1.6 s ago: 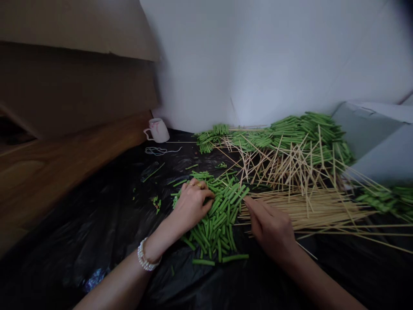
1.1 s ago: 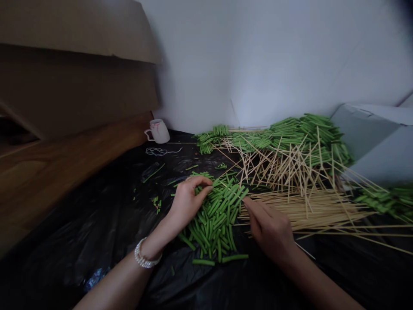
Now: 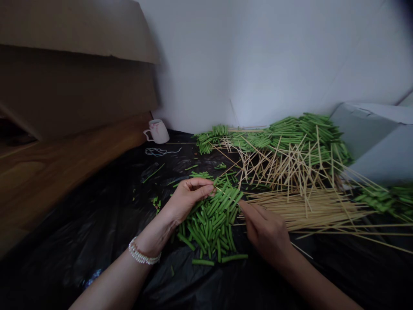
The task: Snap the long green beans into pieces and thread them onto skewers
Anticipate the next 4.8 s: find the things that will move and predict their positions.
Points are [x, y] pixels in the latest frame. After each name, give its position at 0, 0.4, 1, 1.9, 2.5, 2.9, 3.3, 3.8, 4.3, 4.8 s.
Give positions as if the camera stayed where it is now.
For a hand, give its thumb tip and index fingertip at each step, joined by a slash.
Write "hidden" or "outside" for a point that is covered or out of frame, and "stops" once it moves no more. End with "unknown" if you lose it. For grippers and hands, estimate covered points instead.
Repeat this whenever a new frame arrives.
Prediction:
bamboo skewer loaded with green beans: [236, 201] [235, 202] [234, 203] [245, 192] [240, 196] [240, 196] [236, 200] [234, 201] stops
green bean piece: [215, 187] [216, 189] [216, 195] [230, 183] [226, 188] [225, 188] [221, 192] stops
left hand: [215, 187]/[214, 185] [216, 188]/[213, 186] [217, 192]/[214, 190] [229, 219]/[219, 210] [211, 198]/[219, 193] [217, 190]/[212, 175] [216, 187]/[213, 188] [216, 187]/[214, 188] [216, 186]/[215, 189] [219, 188]/[216, 193]
right hand: [247, 212]/[237, 203] [247, 212]/[236, 203] [247, 214]/[235, 205] [255, 204]/[246, 194] [251, 206]/[242, 197] [250, 208]/[241, 198] [248, 211]/[237, 202] [247, 213]/[236, 203] stops

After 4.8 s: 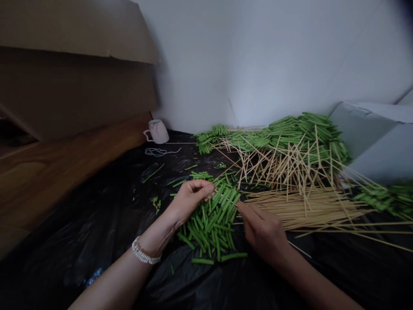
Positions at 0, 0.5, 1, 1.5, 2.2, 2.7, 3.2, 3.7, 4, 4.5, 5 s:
bamboo skewer loaded with green beans: [233, 202] [234, 202] [233, 203] [235, 200] [244, 192] [239, 196] [238, 197] [235, 200] stops
green bean piece: [214, 193] [215, 191] [217, 194] [220, 192] [230, 183] hidden hidden hidden hidden hidden hidden
left hand: [218, 187]/[216, 192] [216, 183]/[218, 187] [219, 190]/[216, 189] [213, 183]/[210, 184] [217, 189]/[217, 194] [219, 200]/[216, 200] [214, 203]/[217, 199] [220, 202]/[218, 199] [208, 183]/[212, 183] [208, 192]/[207, 190] [209, 187]/[211, 186]
right hand: [246, 214]/[235, 204] [245, 212]/[234, 204] [244, 213]/[234, 206] [247, 210]/[236, 202] [253, 203]/[245, 194] [250, 206]/[241, 197] [248, 207]/[238, 199] [246, 210]/[236, 201] stops

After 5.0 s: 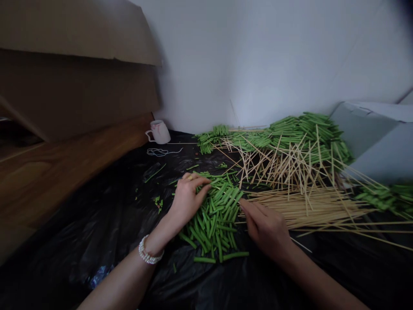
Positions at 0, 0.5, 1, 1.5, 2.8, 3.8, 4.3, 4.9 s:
bamboo skewer loaded with green beans: [236, 200] [237, 200] [237, 200] [236, 199] [235, 202] [241, 195] stops
green bean piece: [210, 183] [215, 183] [215, 185] [216, 185] [219, 191] [225, 184] stops
left hand: [211, 186]/[212, 185] [217, 186]/[217, 182] [216, 185]/[217, 183] [216, 185]/[215, 182] [220, 191]/[218, 189] [231, 219]/[225, 218] [236, 224]/[235, 214] [223, 198]/[225, 192]
right hand: [247, 209]/[237, 202] [247, 209]/[237, 201] [248, 210]/[238, 201] [248, 210]/[237, 201] [246, 211]/[236, 204] [251, 206]/[242, 197] stops

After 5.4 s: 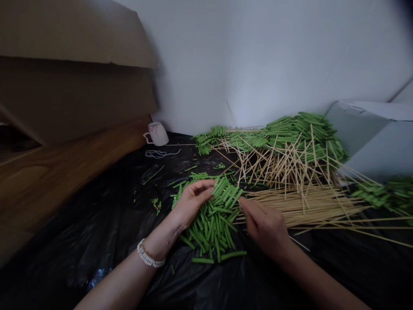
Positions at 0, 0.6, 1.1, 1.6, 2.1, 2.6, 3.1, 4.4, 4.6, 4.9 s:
green bean piece: [216, 187] [215, 185] [214, 186] [215, 188] [216, 189] [217, 191] [213, 183] [216, 188] [215, 187] [194, 171]
left hand: [217, 190]/[217, 183] [215, 188]/[215, 185] [215, 188]/[215, 185] [215, 189]/[215, 186] [216, 189]/[216, 187] [218, 189]/[219, 189] [213, 186]/[213, 183] [216, 191]/[214, 188] [222, 197]/[222, 193] [203, 179]/[201, 177]
right hand: [246, 208]/[236, 201] [245, 208]/[236, 201] [246, 208]/[236, 201] [244, 209]/[235, 202] [244, 210]/[234, 203] [243, 210]/[234, 204] [245, 209]/[235, 202] [246, 210]/[236, 203] [245, 209]/[235, 201] [253, 204]/[241, 193]

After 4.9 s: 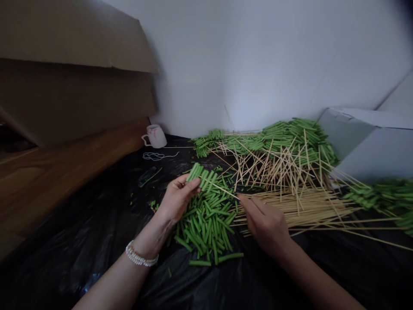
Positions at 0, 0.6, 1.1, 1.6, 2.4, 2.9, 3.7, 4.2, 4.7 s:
bamboo skewer loaded with green beans: [231, 194] [250, 149] [231, 131] [231, 131] hidden hidden hidden hidden hidden
thin bamboo skewer: hidden hidden hidden hidden hidden hidden [277, 242] [263, 238] [276, 222]
left hand: [201, 181]/[199, 180] [197, 177]/[195, 170] [207, 191]/[213, 186] [203, 189]/[209, 185] [168, 183]/[169, 178] [170, 184]/[172, 179] [171, 184]/[173, 180] [187, 176]/[191, 175] [223, 207]/[220, 204]
right hand: [250, 206]/[238, 195] [261, 186]/[257, 190] [259, 174]/[256, 182] [236, 156]/[237, 160] [267, 190]/[263, 193] [261, 197]/[258, 200] [232, 228]/[223, 217] [232, 223]/[221, 209] [250, 207]/[234, 188]

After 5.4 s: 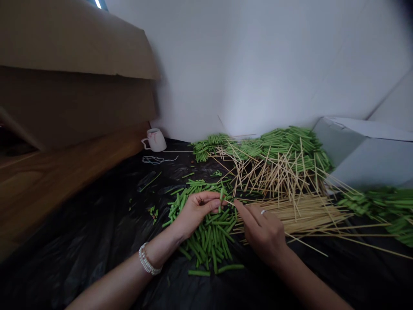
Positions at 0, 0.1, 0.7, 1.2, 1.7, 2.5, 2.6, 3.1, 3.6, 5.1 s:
thin bamboo skewer: [271, 226] [273, 227] [276, 229] [270, 226] [271, 230] [269, 220] [268, 220] [265, 220] [263, 224] [263, 229]
green bean piece: [221, 199] [221, 199] [221, 201] [222, 198] [222, 201] [232, 197] [232, 196] [232, 198] [227, 202] [226, 204]
left hand: [223, 201]/[224, 197] [223, 201]/[224, 198] [223, 204]/[225, 201] [223, 202]/[222, 198] [224, 208]/[223, 206] [226, 226]/[224, 225] [226, 225]/[224, 226] [216, 196]/[218, 191] [214, 194]/[214, 189] [218, 200]/[215, 198]
right hand: [247, 214]/[234, 199] [246, 215]/[234, 200] [246, 215]/[232, 203] [245, 213]/[234, 202] [246, 217]/[233, 208] [246, 207]/[239, 200] [247, 208]/[239, 200] [248, 210]/[240, 199] [246, 216]/[235, 205] [244, 218]/[233, 207]

